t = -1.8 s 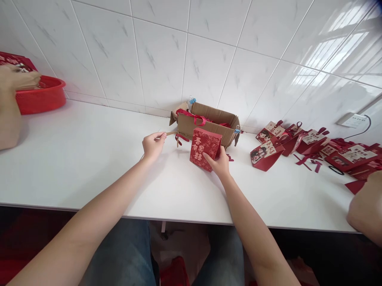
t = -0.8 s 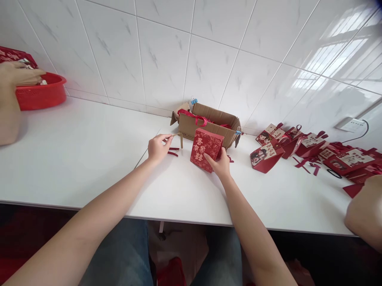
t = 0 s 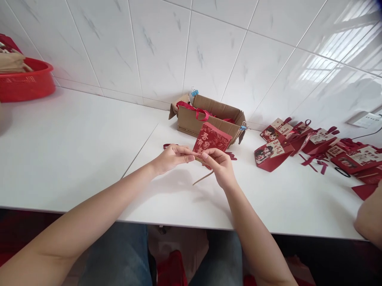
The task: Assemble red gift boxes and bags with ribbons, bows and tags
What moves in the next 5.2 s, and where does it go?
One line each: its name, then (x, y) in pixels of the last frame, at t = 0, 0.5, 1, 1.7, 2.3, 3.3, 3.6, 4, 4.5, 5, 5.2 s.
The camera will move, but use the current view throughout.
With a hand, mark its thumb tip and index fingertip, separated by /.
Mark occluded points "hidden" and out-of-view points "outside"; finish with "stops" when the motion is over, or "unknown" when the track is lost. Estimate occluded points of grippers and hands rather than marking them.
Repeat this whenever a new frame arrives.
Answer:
gold ribbon strip: (207, 174) (195, 171) (196, 162) (192, 166) (194, 166) (195, 169) (194, 170) (193, 166) stops
right hand: (202, 155)/(202, 156) (197, 158)/(195, 153) (198, 155)/(197, 152) (194, 156)/(194, 154) (199, 154)/(197, 154) (198, 154)/(197, 155) (198, 155)/(197, 155) (204, 151)/(198, 148) (196, 156)/(196, 157) (199, 156)/(193, 154) (199, 156)/(194, 154)

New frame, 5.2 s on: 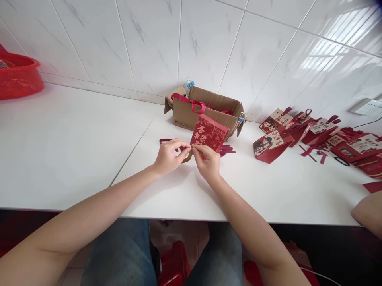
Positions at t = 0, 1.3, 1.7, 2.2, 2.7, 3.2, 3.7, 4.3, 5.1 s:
gold ribbon strip: (188, 158) (189, 165) (188, 168) (189, 175) (198, 148) (191, 160) stops
dark red ribbon strip: (164, 141) (164, 141) (164, 141) (164, 141) (164, 141) (169, 145) (187, 150) (183, 149) (179, 151)
left hand: (190, 148)/(190, 150) (194, 153)/(193, 156) (196, 156)/(193, 160) (196, 163)/(194, 166) (171, 133)/(171, 134) (175, 141)/(175, 142) (192, 147)/(191, 146) stops
right hand: (195, 150)/(189, 148) (193, 159)/(196, 155) (193, 163)/(197, 158) (193, 168)/(196, 164) (202, 145)/(205, 145) (190, 161)/(184, 160) (190, 151)/(189, 148) stops

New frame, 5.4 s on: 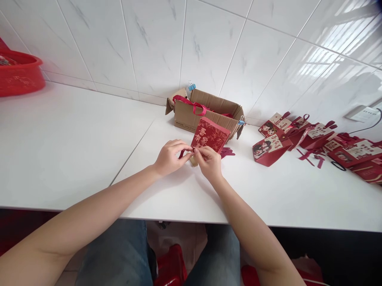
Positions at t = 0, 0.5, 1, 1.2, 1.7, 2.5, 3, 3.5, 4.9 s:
dark red ribbon strip: (182, 153) (190, 150) (177, 151) (178, 152) (183, 151) (183, 164) (183, 166) (192, 154) (191, 167)

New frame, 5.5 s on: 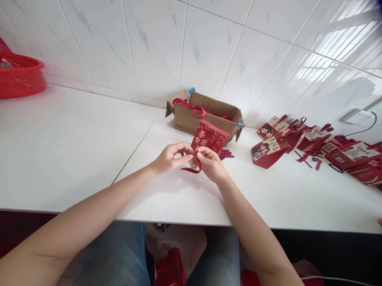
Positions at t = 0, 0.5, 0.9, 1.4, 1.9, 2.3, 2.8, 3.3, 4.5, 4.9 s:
dark red ribbon strip: (196, 169) (194, 169) (195, 170) (193, 167) (193, 166) (193, 166) (193, 167) (188, 164) (185, 167) (185, 169)
right hand: (198, 155)/(197, 154) (195, 154)/(195, 155) (195, 156)/(196, 155) (195, 154)/(195, 154) (194, 154)/(193, 153) (191, 155)/(194, 156) (193, 156)/(194, 158) (189, 159)/(190, 155) (198, 157)/(193, 151) (193, 162)/(193, 158)

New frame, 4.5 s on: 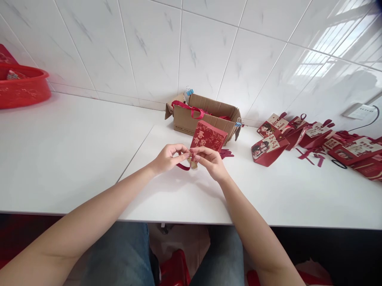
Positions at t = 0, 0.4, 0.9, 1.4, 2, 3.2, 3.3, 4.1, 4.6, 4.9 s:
red gift box with gold characters: (208, 140) (208, 140) (208, 140) (208, 140) (207, 142) (185, 154) (187, 156) (186, 163) (182, 160) (186, 156)
dark red ribbon strip: (185, 167) (185, 169) (184, 164) (196, 162) (215, 154) (199, 159) (200, 159) (200, 159) (201, 159) (192, 162)
left hand: (191, 154)/(190, 159) (191, 155)/(190, 160) (189, 150)/(188, 156) (184, 147)/(184, 143) (204, 133)/(198, 111) (180, 149)/(170, 131) (181, 149)/(175, 134) (179, 145)/(169, 147) (176, 141)/(170, 143) (180, 150)/(175, 147)
right hand: (197, 156)/(192, 151) (192, 162)/(192, 158) (193, 161)/(194, 158) (198, 153)/(199, 150) (216, 140)/(215, 140) (201, 152)/(201, 150) (202, 152)/(202, 149) (201, 151)/(201, 148) (202, 151)/(202, 148) (195, 158)/(197, 155)

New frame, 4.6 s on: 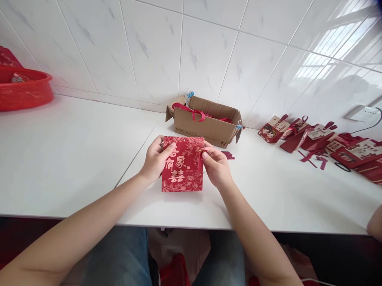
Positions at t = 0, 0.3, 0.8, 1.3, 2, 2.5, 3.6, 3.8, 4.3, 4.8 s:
red gift box with gold characters: (183, 164) (187, 160) (188, 163) (188, 164) (188, 164) (191, 162) (192, 158) (199, 157) (202, 155) (202, 154)
dark red ribbon strip: (201, 162) (192, 165) (191, 169) (192, 168) (192, 168) (194, 167) (172, 155) (176, 151) (176, 144) (189, 143)
left hand: (176, 145)/(170, 146) (181, 154)/(176, 150) (184, 162)/(182, 157) (183, 161)/(182, 155) (183, 161)/(182, 155) (186, 163)/(183, 162) (186, 162)/(181, 149) (183, 158)/(179, 149) (167, 139)/(164, 139) (192, 137)/(198, 135)
right hand: (203, 155)/(202, 152) (195, 161)/(198, 158) (195, 162)/(197, 159) (195, 162)/(195, 160) (196, 161)/(196, 160) (197, 161)/(208, 151) (197, 162)/(207, 162) (205, 157)/(214, 159) (206, 157)/(215, 160) (200, 161)/(207, 164)

